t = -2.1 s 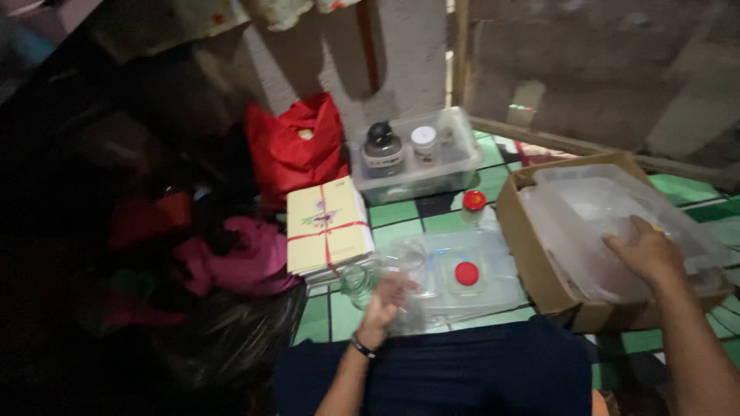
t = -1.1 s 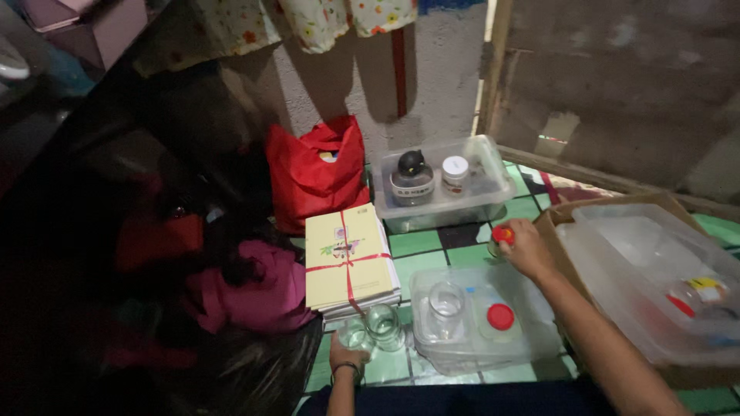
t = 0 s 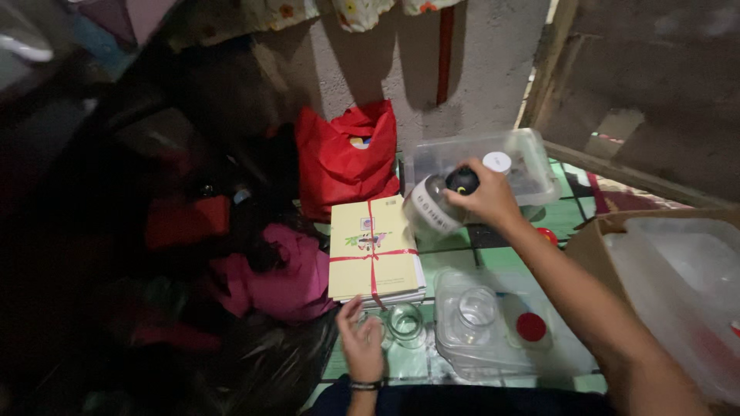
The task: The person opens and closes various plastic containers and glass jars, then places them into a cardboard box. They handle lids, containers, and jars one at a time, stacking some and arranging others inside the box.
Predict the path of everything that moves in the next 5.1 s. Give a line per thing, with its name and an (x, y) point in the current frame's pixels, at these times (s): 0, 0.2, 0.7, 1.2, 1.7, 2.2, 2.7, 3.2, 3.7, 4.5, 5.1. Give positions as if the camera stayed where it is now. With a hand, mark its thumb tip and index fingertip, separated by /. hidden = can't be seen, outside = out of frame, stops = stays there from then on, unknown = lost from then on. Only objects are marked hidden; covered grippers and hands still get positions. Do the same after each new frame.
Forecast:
clear bottle with white MEOW band: (435, 208) (430, 272) (458, 366) (478, 381) (493, 382) (504, 378) (496, 368) (505, 370) (511, 374) (514, 236) (447, 245)
round black cat-head cap: (462, 181) (472, 225) (501, 344) (549, 386) (562, 380) (573, 368) (648, 355) (728, 314) stops
left hand: (375, 322)/(354, 299) (397, 315)/(381, 286) (413, 350)/(445, 333) (430, 359)/(450, 343) (452, 366)/(464, 348) (467, 367)/(474, 344) (458, 357)/(479, 342) (469, 361)/(489, 347) (482, 388)/(485, 348) (471, 352)/(459, 315) (427, 334)/(421, 311)
right hand: (447, 195)/(460, 172) (454, 237)/(465, 224) (508, 394)/(479, 334) outside/(521, 359) (552, 382)/(544, 342) (567, 373)/(570, 347) (650, 391)/(628, 330) (714, 319)/(733, 295) (701, 323)/(725, 271) (513, 258)/(537, 216) (458, 258)/(457, 221)

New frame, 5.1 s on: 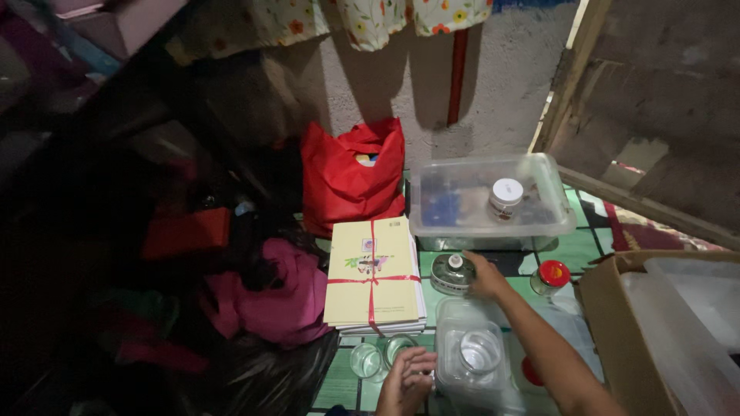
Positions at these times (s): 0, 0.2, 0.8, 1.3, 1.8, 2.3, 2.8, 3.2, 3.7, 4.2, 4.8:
small clear jar with white label: (503, 205) (503, 205) (525, 219) outside outside outside outside (573, 353) (526, 309) stops
white jar lid: (508, 191) (508, 191) (537, 209) outside outside (711, 409) outside hidden hidden hidden hidden
left hand: (427, 378)/(422, 352) (430, 378)/(430, 353) (457, 398)/(453, 365) outside outside outside outside/(541, 394) outside/(541, 376) outside/(491, 404) outside/(494, 400) outside/(490, 409)
right hand: (465, 291)/(466, 251) (493, 234)/(491, 225) (520, 219)/(549, 198) outside outside outside/(692, 379) outside/(689, 377) (577, 381)/(582, 331) (539, 324)/(515, 299) (564, 302)/(545, 271) (543, 281)/(547, 265)

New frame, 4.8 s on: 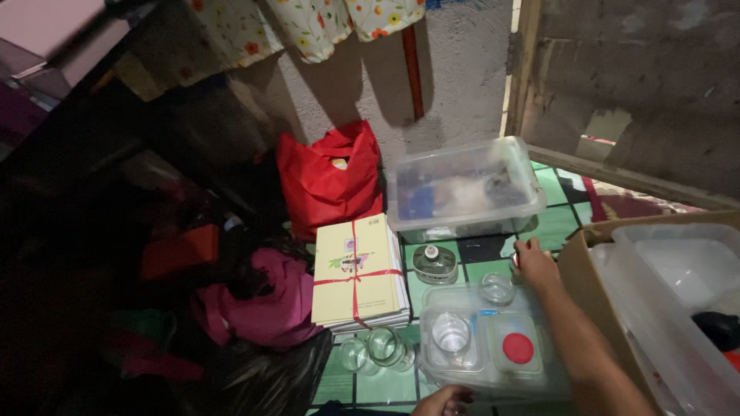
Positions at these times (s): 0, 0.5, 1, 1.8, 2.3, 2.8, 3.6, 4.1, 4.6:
glass jar with yellowish label: (519, 267) (547, 334) (503, 411) (513, 383) (534, 364) (551, 293) (539, 292) stops
red jar lid with yellow mark: (523, 257) (574, 327) (520, 415) (735, 341) outside stops
left hand: (462, 408)/(471, 390) (528, 411)/(498, 354) outside/(524, 400) outside/(522, 372) (557, 409)/(532, 349) outside/(498, 404) unknown
right hand: (516, 262)/(519, 246) (556, 332)/(575, 307) outside/(518, 400) (717, 332)/outside (529, 399)/(541, 350) (547, 315)/(548, 278) (538, 314)/(557, 271) outside outside

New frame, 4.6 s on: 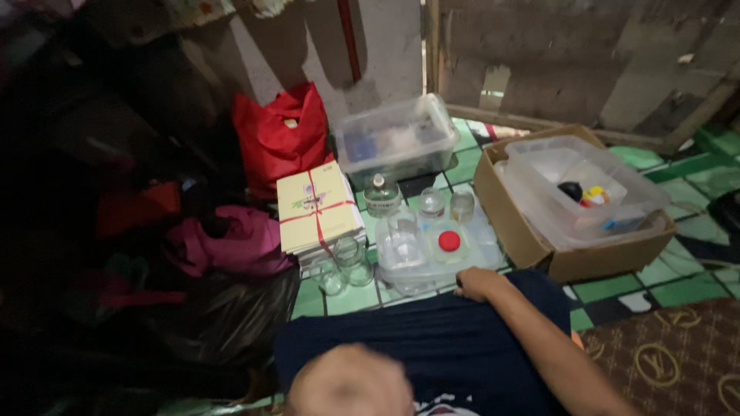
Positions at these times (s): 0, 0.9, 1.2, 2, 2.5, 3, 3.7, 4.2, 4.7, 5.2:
red jar lid with yellow mark: (594, 200) (594, 200) (594, 200) (594, 200) (594, 200) (594, 200) (586, 203) (528, 187) (472, 186) (457, 189)
left hand: (375, 406)/(413, 387) (401, 300)/(418, 301) (390, 287)/(410, 283) (370, 273)/(380, 258) (399, 263)/(402, 252) (402, 272)/(406, 262) (403, 275)/(407, 265) (412, 275)/(416, 264) (404, 284)/(407, 273) (402, 281)/(405, 269)
right hand: (456, 296)/(461, 287) (463, 234)/(463, 221) (448, 238)/(449, 219) (442, 240)/(443, 217) (442, 230)/(443, 211) (588, 184)/(606, 170) (584, 198)/(602, 190) (537, 179)/(534, 181) (470, 187)/(478, 186) (454, 198)/(462, 183)

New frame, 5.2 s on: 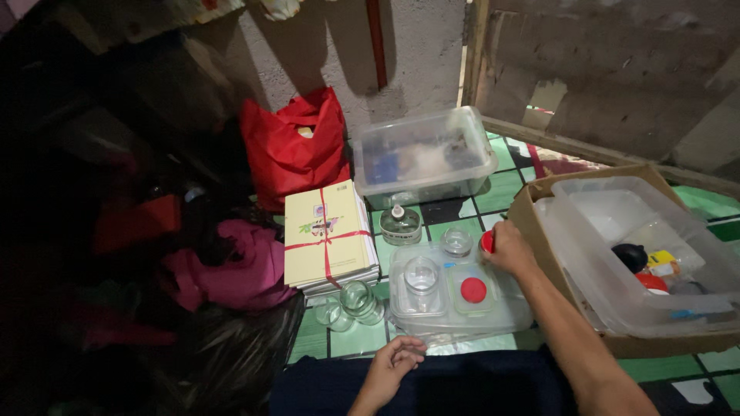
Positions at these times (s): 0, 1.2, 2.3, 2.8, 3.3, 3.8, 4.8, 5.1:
round black cat-head cap: (629, 258) (629, 258) (629, 258) (629, 258) (629, 258) (629, 258) (626, 256) (655, 237)
glass jar with yellowish label: (487, 253) (444, 343) (452, 375) (306, 270) (308, 274) stops
red jar lid with yellow mark: (489, 242) (468, 334) (470, 370) (301, 252) (304, 260) stops
left hand: (415, 360)/(419, 345) (453, 361)/(450, 328) (477, 411)/(458, 371) (329, 275)/(291, 260) (326, 272)/(300, 257) (318, 289)/(277, 275) (450, 375)/(459, 355) (412, 334)/(413, 315)
right hand: (484, 253)/(495, 235) (461, 355)/(447, 303) (463, 377)/(456, 347) (474, 297)/(474, 274) (473, 306)/(468, 278) (468, 309)/(465, 276) (617, 260)/(646, 249) (650, 228)/(657, 236)

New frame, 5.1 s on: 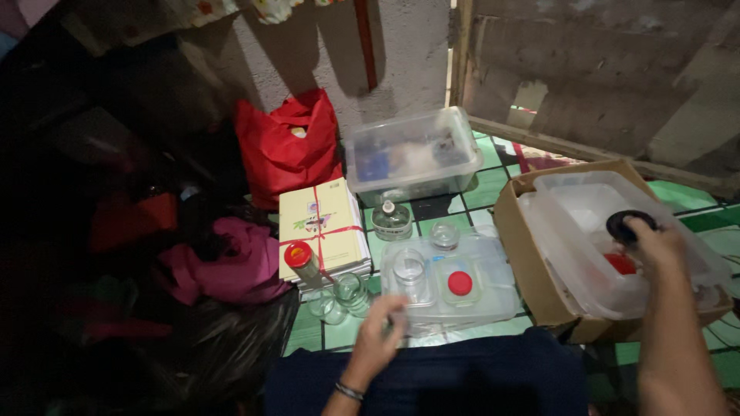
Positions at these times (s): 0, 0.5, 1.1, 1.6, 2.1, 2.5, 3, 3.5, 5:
clear bottle with white MEOW band: (392, 221) (396, 219) (397, 217) (373, 186) (400, 353) (399, 387) (401, 380) (399, 372) (402, 367)
round black cat-head cap: (630, 228) (495, 251) (487, 243) (479, 246) (440, 290) (420, 334) (423, 324) (421, 322) (404, 324)
left hand: (401, 318)/(402, 300) (389, 230)/(373, 200) (393, 232)/(387, 203) (384, 209)/(347, 177) (402, 364)/(391, 307) (399, 390)/(399, 333) (402, 387)/(397, 331) (401, 381)/(394, 323) (396, 378)/(395, 315)
right hand: (625, 219)/(632, 227) (517, 241)/(493, 235) (507, 244)/(493, 238) (478, 259)/(490, 230) (447, 325)/(435, 274) (444, 367)/(400, 317) (426, 335)/(423, 286) (426, 325)/(435, 295) (431, 359)/(385, 305)

